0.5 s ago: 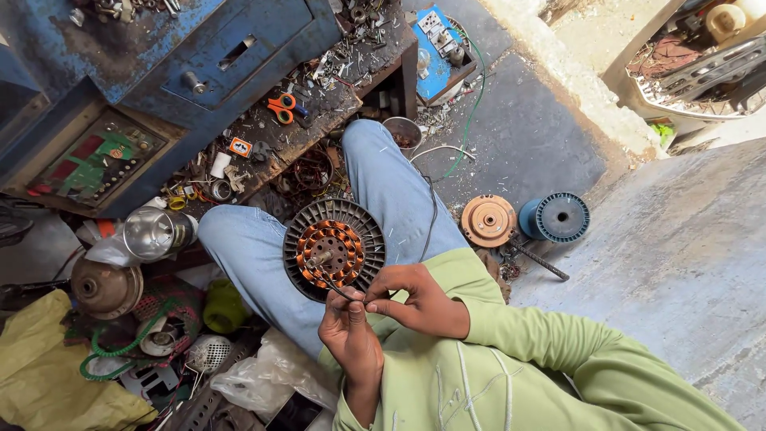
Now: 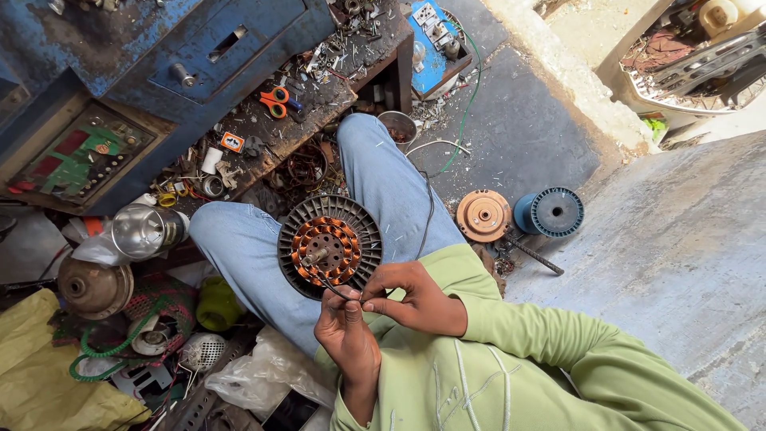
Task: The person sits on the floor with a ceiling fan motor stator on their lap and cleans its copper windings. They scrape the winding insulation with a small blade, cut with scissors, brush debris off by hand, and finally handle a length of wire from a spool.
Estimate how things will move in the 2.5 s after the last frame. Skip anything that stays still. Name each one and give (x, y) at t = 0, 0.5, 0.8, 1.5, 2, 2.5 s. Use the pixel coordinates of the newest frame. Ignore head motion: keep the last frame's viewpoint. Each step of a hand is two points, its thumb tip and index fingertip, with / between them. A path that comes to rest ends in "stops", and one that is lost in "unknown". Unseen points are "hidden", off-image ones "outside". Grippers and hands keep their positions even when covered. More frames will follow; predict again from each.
left hand: (354, 302)/(354, 301) (354, 302)/(352, 304) (350, 303)/(351, 303) (322, 269)/(312, 254) (325, 269)/(321, 258) (323, 269)/(321, 258)

